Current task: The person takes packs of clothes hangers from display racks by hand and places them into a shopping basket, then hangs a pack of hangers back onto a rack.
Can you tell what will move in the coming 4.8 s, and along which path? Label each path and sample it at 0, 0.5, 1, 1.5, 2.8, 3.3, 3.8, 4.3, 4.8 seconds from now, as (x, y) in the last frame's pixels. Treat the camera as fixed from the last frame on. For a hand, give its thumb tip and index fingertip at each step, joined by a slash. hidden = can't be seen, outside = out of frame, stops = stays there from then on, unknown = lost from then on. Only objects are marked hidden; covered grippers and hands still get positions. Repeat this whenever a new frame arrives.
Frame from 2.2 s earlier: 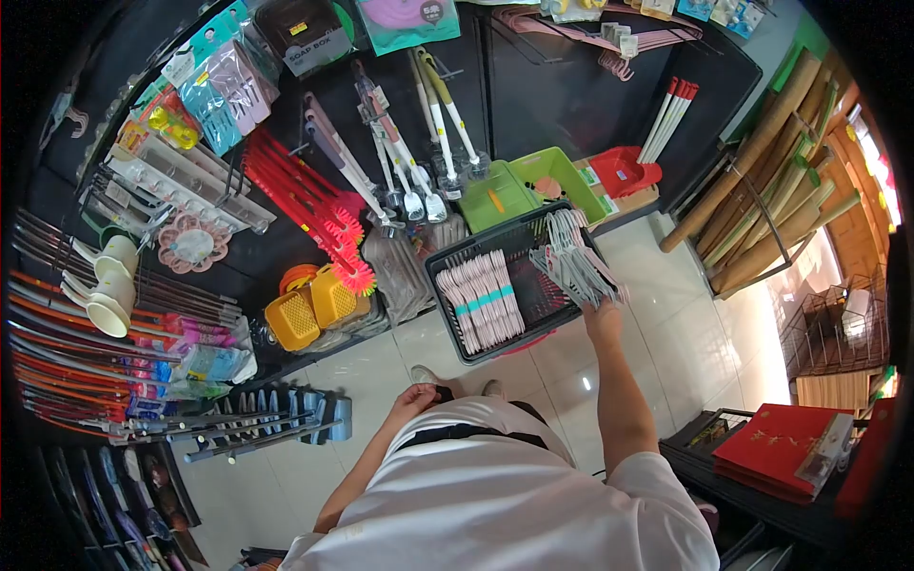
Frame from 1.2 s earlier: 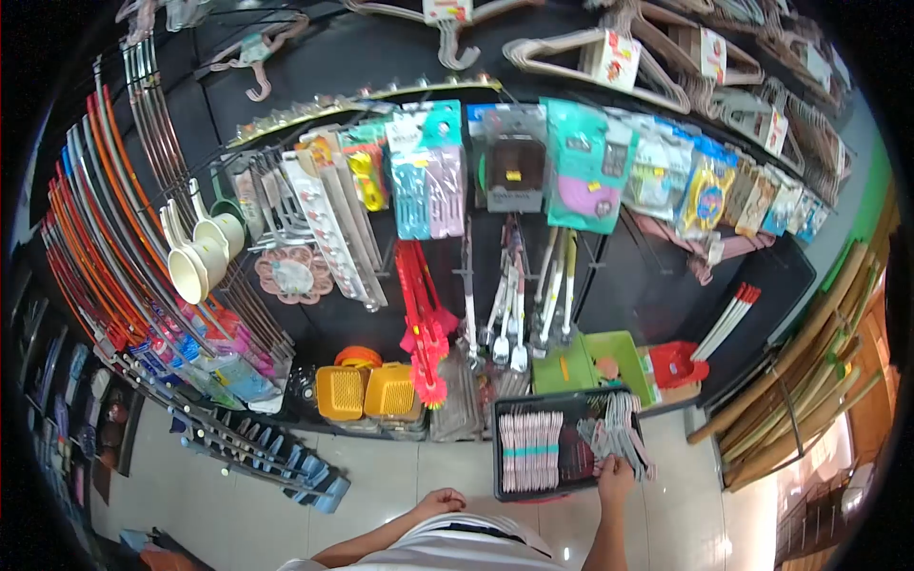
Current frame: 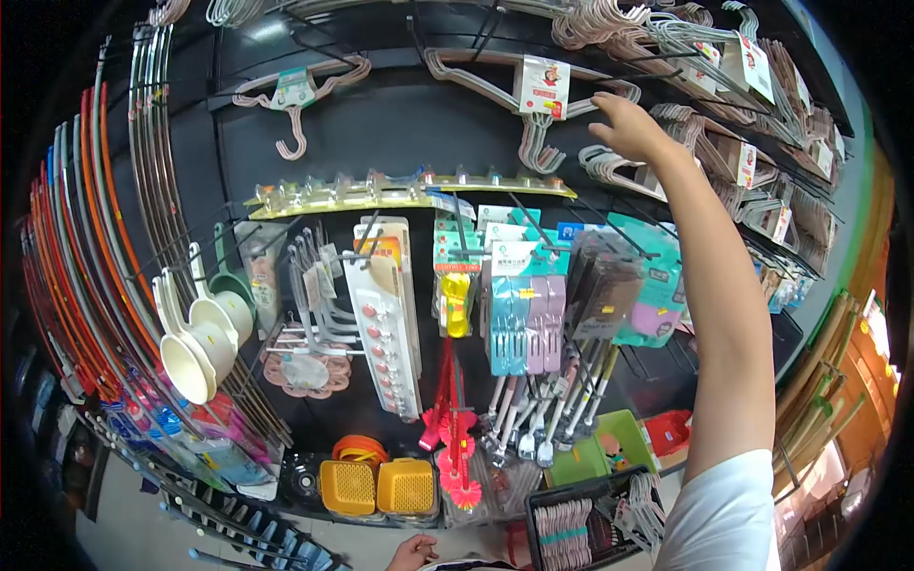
grey hanger pack with white label: (543, 89) (550, 87) (593, 66) (662, 114) (529, 560) (595, 542) (636, 524) (620, 517) (625, 520)
left hand: (433, 545)/(438, 541) (434, 529)/(439, 529) (438, 534)/(442, 533) (448, 520)/(458, 510) (490, 538)/(501, 521) (574, 530)/(573, 525) outside outside outside
right hand: (596, 125)/(596, 100) (589, 126)/(586, 102) (643, 110)/(637, 88) (730, 226)/(728, 185) (585, 565)/outside outside (650, 549)/(656, 545) (624, 536)/(632, 533) (632, 548)/(642, 531)

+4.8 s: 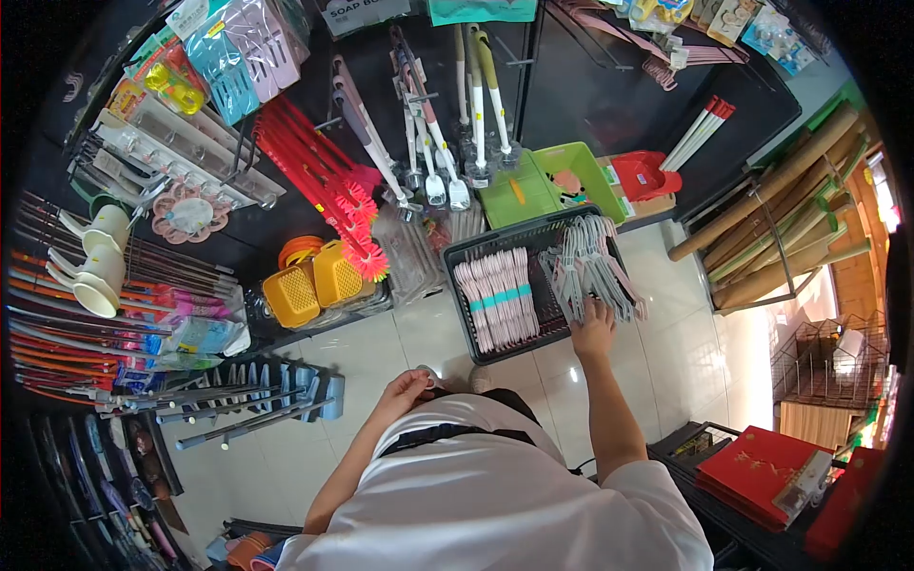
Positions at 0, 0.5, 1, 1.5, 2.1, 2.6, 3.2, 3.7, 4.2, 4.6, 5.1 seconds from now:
grey hanger pack with white label: (576, 278) (579, 275) (578, 275) (579, 273) (596, 276) stops
left hand: (423, 378)/(429, 375) (423, 377)/(429, 374) (422, 377)/(428, 374) (421, 377)/(428, 377) (403, 376)/(410, 363) (344, 357)/(351, 344) (314, 312)/(324, 309) (317, 300)/(325, 297) (301, 300)/(308, 289) (221, 298)/(234, 275) unknown
right hand: (578, 322)/(590, 299) (589, 314)/(592, 303) (582, 319)/(590, 296) (570, 314)/(580, 292) (503, 251)/(501, 244) unknown

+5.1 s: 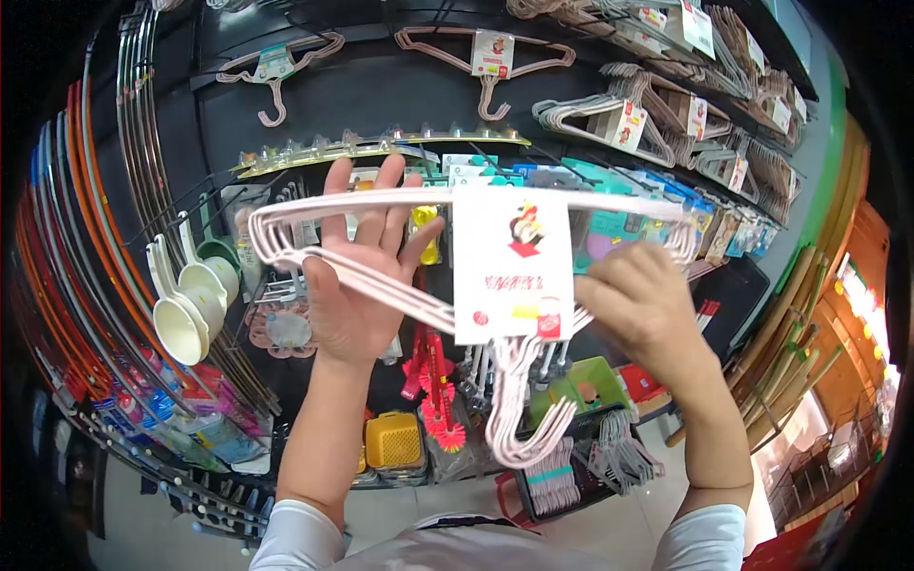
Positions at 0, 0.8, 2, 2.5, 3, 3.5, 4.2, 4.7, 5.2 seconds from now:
pink hanger pack with white label: (511, 267) (590, 422) (641, 453) (612, 451) (603, 454) (609, 450) (608, 449) (602, 454) (598, 454)
left hand: (307, 269)/(352, 163) (501, 404)/(514, 392) (552, 488)/(549, 488) (506, 522)/(506, 522) stops
right hand: (595, 309)/(585, 284) (618, 431)/(610, 437) (647, 493)/(652, 497) (610, 476)/(618, 477) (600, 479)/(611, 474) (614, 479)/(617, 471) (618, 473)/(617, 464) (597, 484)/(604, 463) (597, 485)/(604, 479)

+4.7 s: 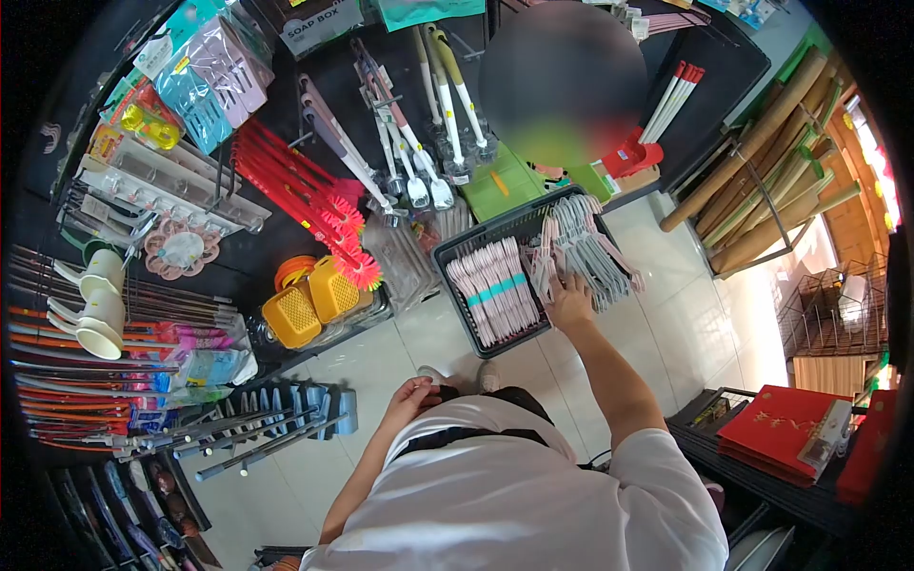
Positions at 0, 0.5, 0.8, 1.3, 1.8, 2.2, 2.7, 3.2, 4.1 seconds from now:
right hand: (550, 306)/(556, 277) (552, 305)/(562, 295) (574, 282)/(580, 269) (552, 305)/(568, 285) (566, 297)/(577, 284) (565, 291)/(581, 261) (545, 303)/(554, 265) (556, 291)/(566, 267) (562, 290)/(566, 271)

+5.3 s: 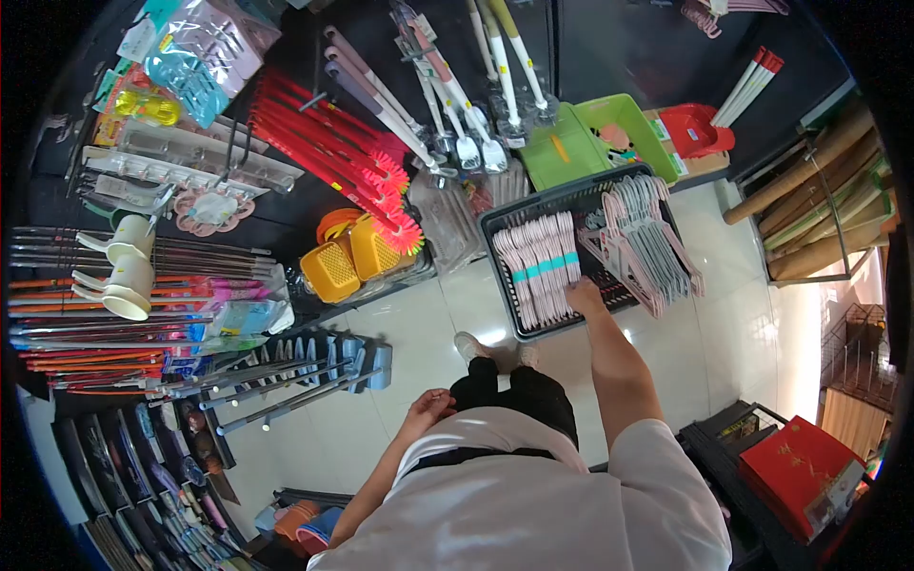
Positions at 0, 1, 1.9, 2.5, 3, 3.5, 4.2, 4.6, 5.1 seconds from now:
small pink hanger pack with teal label: (571, 258) (381, 420) (185, 452) hidden hidden hidden hidden hidden hidden
left hand: (446, 395)/(449, 393) (315, 386)/(343, 358) (185, 445)/(183, 425) unknown
right hand: (568, 284)/(575, 285) (483, 441)/(477, 421) (213, 448)/(192, 414) unknown

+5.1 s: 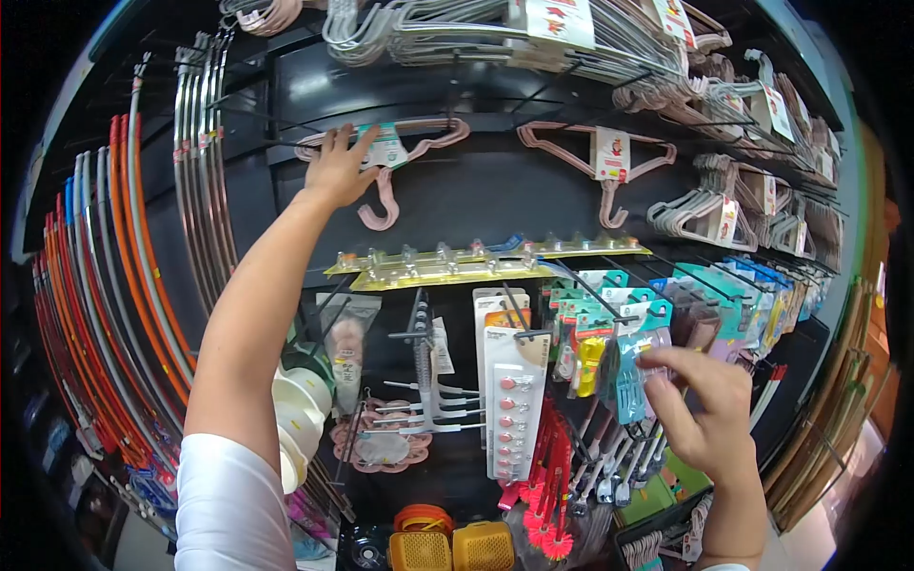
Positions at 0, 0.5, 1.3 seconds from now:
left hand: (373, 170)/(375, 126) (391, 174)/(392, 134) (588, 530)/(590, 511)
right hand: (655, 380)/(655, 355) (639, 516)/(627, 519) outside

